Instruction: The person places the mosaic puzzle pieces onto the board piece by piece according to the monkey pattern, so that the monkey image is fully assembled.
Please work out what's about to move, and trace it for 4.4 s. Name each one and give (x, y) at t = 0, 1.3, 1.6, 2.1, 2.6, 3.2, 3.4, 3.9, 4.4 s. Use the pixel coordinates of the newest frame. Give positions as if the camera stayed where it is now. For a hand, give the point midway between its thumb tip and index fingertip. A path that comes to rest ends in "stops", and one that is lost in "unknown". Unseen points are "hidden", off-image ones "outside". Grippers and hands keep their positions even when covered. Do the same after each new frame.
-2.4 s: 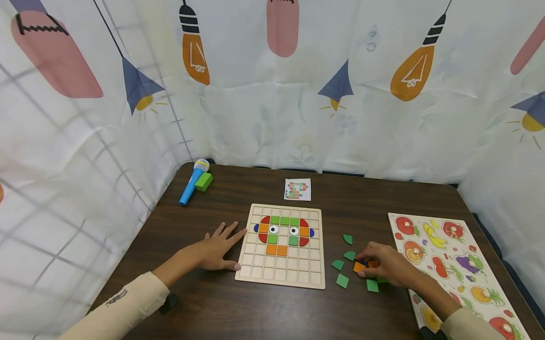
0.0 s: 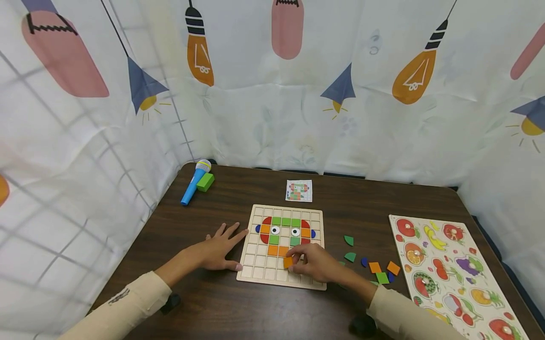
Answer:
orange square tile: (375, 267) (375, 267) (375, 267) (374, 266) (374, 265) (375, 264) (375, 264) (376, 263) (352, 257)
right hand: (279, 268) (277, 266) (298, 264) (344, 269) (363, 269) (364, 265) (363, 265) (364, 265) (340, 260)

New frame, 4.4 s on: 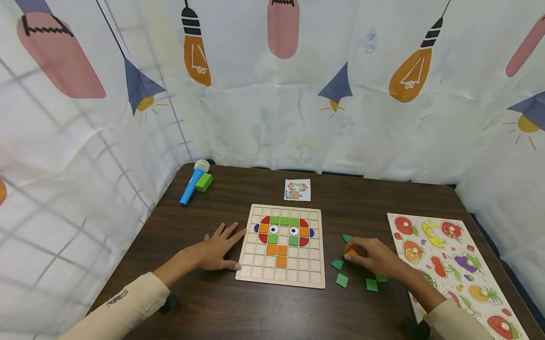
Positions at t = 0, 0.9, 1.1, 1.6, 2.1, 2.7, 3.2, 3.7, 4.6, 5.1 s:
orange square tile: (350, 255) (292, 268) (287, 269) (282, 273) stops
right hand: (338, 259) (279, 277) (275, 278) (273, 278) (278, 278) (276, 279) (276, 278) (280, 276) (332, 285) (331, 286)

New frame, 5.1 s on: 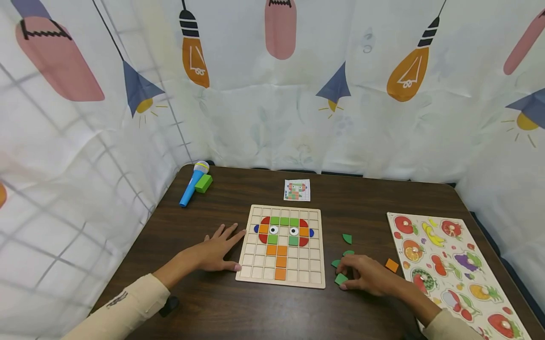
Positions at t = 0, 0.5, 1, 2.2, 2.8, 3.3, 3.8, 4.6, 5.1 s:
green square tile: (341, 280) (326, 270) (290, 262) (270, 261) stops
right hand: (331, 286) (315, 275) (281, 267) (261, 266) (276, 256) (331, 259) (361, 282) (361, 288) (354, 284)

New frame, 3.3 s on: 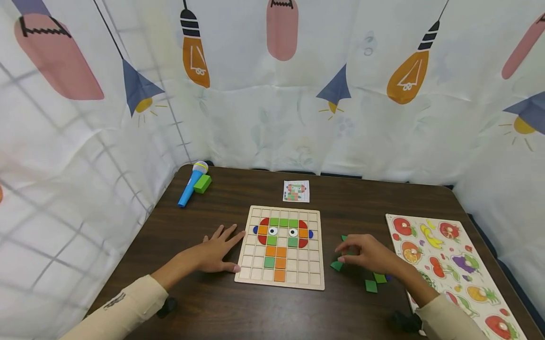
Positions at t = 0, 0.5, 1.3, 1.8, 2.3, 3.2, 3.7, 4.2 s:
green square tile: (371, 286) (371, 285) (370, 284) (364, 281) (328, 269) (268, 274) stops
right hand: (330, 260) (360, 284) (360, 289) (353, 285) (316, 275) (258, 280) (259, 279) (263, 275)

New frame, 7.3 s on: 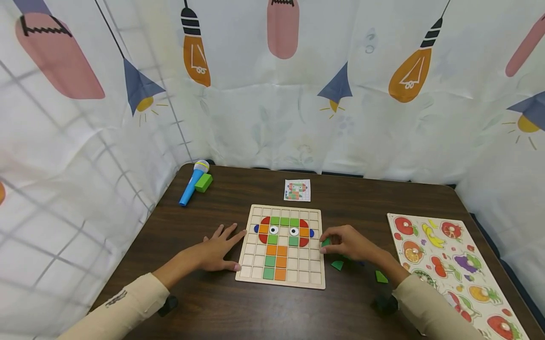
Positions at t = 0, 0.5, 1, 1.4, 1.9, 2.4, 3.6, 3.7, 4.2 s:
green quarter-circle tile: (327, 243) (301, 256) (294, 261) stops
right hand: (313, 250) (291, 260) (283, 269) (284, 267) (288, 269) (286, 270) (332, 253) (335, 254) (355, 263)

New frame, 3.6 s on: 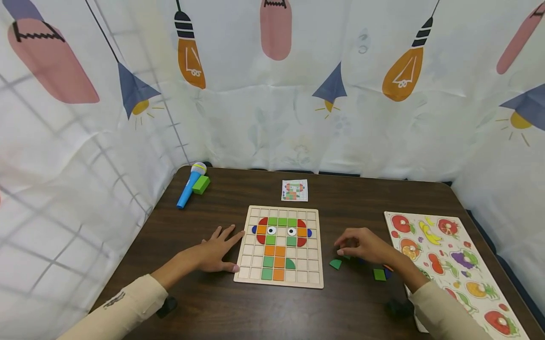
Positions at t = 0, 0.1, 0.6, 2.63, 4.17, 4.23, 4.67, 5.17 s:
lime green square tile: (379, 275) (379, 275) (379, 275) (304, 249) (257, 261) stops
right hand: (330, 252) (333, 254) (352, 262) (295, 253) (247, 265) (247, 265) (264, 253) (320, 249)

